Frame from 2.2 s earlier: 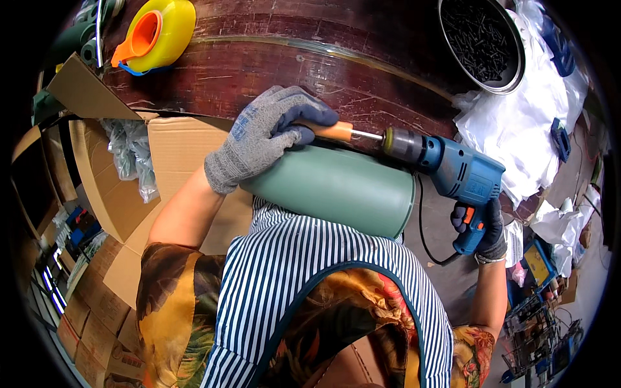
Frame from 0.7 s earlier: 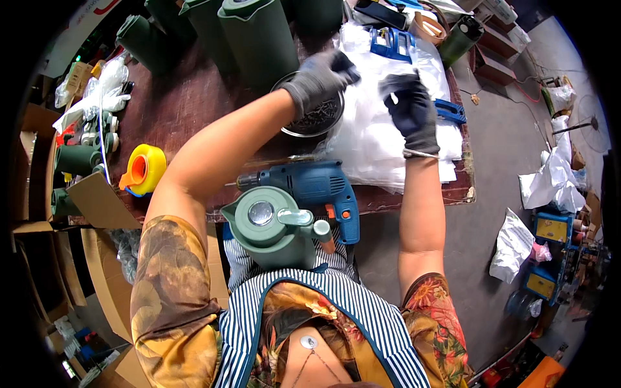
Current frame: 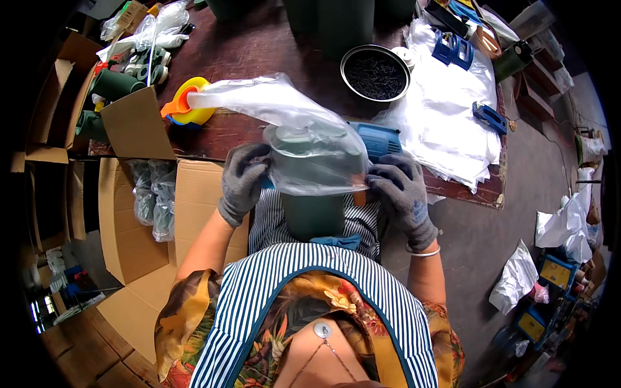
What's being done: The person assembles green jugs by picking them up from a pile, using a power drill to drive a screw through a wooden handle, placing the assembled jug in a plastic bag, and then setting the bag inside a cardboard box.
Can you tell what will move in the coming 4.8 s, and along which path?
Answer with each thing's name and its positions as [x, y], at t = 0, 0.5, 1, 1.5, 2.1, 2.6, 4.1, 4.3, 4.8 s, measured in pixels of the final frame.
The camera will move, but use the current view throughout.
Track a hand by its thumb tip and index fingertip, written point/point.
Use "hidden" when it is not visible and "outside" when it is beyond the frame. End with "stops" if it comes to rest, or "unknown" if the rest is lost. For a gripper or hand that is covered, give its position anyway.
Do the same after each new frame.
blue power drill: [376, 142] [376, 142] [376, 142] [376, 142] [361, 146] [391, 154] [393, 171] stops
green jug with wooden handle: [313, 181] [313, 181] [200, 198] [184, 243] hidden hidden hidden hidden hidden
green jug with wooden handle: [346, 24] [346, 24] hidden hidden [334, 16] [272, 163] [308, 199] stops
clear plastic bag: [301, 136] [306, 181] [199, 201] [181, 244] hidden hidden hidden hidden hidden
left hand: [263, 169]/[268, 161] [256, 184]/[259, 161] [140, 234]/[131, 204] [199, 240]/[202, 234] outside [199, 170]/[192, 125] [288, 126]/[296, 120] [287, 131]/[297, 125] [282, 133]/[296, 119]
right hand: [374, 191]/[371, 180] [355, 261]/[357, 246] [351, 231]/[351, 213] [335, 231]/[330, 213] [374, 195]/[411, 162] [399, 202]/[436, 174] [397, 223]/[429, 193] stops

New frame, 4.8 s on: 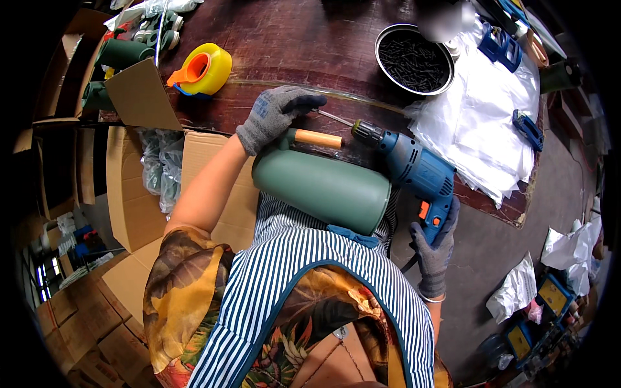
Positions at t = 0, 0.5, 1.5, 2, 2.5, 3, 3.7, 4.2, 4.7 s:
blue power drill: [421, 169] [424, 170] [441, 173] [430, 164] [431, 166] [427, 162] [420, 172] [430, 168] [430, 168]
green jug with wooden handle: [322, 189] [322, 189] [320, 193] [319, 194] [320, 195] [319, 199] [310, 204] [329, 168] [329, 168]
clear plastic bag: hidden hidden hidden hidden hidden hidden hidden [480, 119] [464, 75]
left hand: [301, 110]/[318, 95] [305, 125]/[307, 96] [308, 152]/[316, 128] [307, 152]/[318, 134] [307, 151]/[319, 133] [306, 151]/[318, 134] [285, 183]/[292, 155] [403, 214]/[421, 216] [457, 42]/[450, 32]
right hand: [415, 226]/[454, 199] [457, 208]/[432, 201] [483, 204]/[459, 210] [476, 187]/[446, 195] [474, 186]/[444, 197] [470, 192]/[443, 197] [442, 196]/[418, 191] [485, 131]/[492, 128] [509, 80]/[502, 72]

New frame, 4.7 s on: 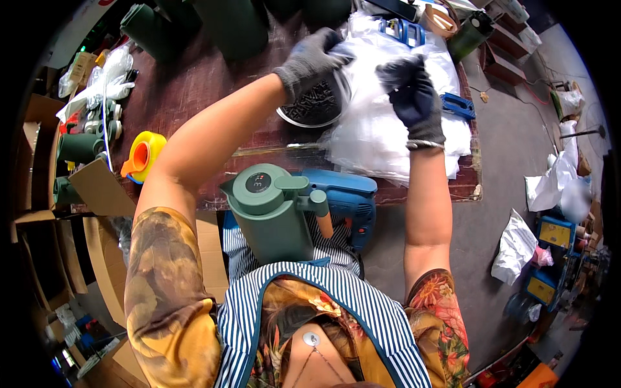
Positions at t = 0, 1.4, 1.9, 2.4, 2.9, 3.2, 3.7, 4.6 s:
blue power drill: [342, 192] [347, 171] [359, 156] [358, 169] [355, 177] [357, 172] [354, 179] [366, 192]
green jug with wooden handle: [272, 215] [175, 267] [184, 292] hidden hidden hidden hidden hidden
green jug with wooden handle: [234, 26] [234, 26] [234, 26] [234, 26] [223, 49] [231, 239] [270, 238] [270, 238]
clear plastic bag: [367, 82] [177, 266] [183, 293] hidden hidden hidden hidden hidden
left hand: [341, 57]/[334, 49] [133, 293]/[114, 270] [158, 294]/[157, 291] [124, 234]/[108, 220] [189, 8]/outside [140, 205]/[158, 189] [211, 220]/[202, 188] [230, 134]/[235, 125]
right hand: [401, 69]/[391, 65] [373, 212]/[397, 187] [380, 193]/[401, 164] [379, 197]/[386, 183] [374, 201]/[387, 187] [378, 196]/[387, 183] [377, 205]/[387, 186] [393, 220]/[383, 212]

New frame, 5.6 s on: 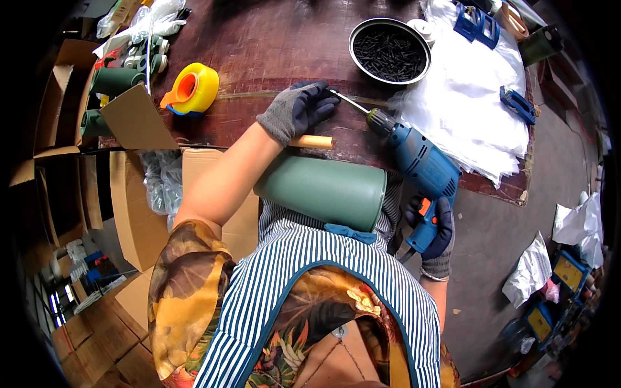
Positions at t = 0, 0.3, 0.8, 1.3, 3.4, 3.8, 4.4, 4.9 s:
blue power drill: [425, 163] [439, 175] [447, 178] [429, 164] [400, 115] stops
green jug with wooden handle: [322, 190] [318, 192] [317, 190] [317, 190] [330, 174] [330, 174] [330, 174] [337, 183]
clear plastic bag: hidden hidden hidden hidden [469, 95] [440, 55] [316, 130] [349, 174]
small black screw: [328, 89] [340, 105] [341, 154] hidden hidden hidden hidden hidden
left hand: [318, 86]/[326, 85] [302, 155]/[308, 127] [300, 153]/[312, 131] [301, 153]/[311, 131] [420, 207]/[443, 201] [418, 19]/[414, 2] [281, 187]/[275, 174] [360, 172]/[387, 143]
right hand: [448, 203]/[428, 193] [467, 210]/[442, 203] [488, 205]/[466, 208] [476, 185]/[447, 195] [475, 100]/[481, 97] [510, 82]/[491, 69] [372, 218]/[368, 203] [377, 257]/[377, 238]

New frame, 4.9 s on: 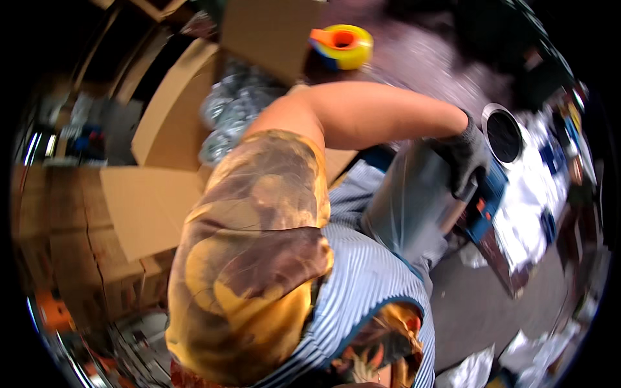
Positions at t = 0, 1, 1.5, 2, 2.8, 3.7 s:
blue power drill: [490, 189] [482, 167] [478, 182] [489, 204] [487, 206] [485, 207]
green jug with wooden handle: [419, 199] [214, 120] hidden hidden hidden hidden
green jug with wooden handle: hidden hidden [480, 11] [431, 61] [402, 197] [402, 197]
clear plastic bag: [419, 199] [213, 119] hidden hidden hidden hidden
left hand: [454, 198]/[472, 191] [204, 128]/[201, 111] [506, 9]/outside [368, 14]/outside [493, 141]/[503, 121] [482, 104]/[488, 110]
right hand: [400, 280]/[406, 265] [469, 230]/[489, 223] [457, 240]/[495, 233] [465, 255]/[497, 256] [458, 243]/[491, 244] [459, 244]/[492, 243]

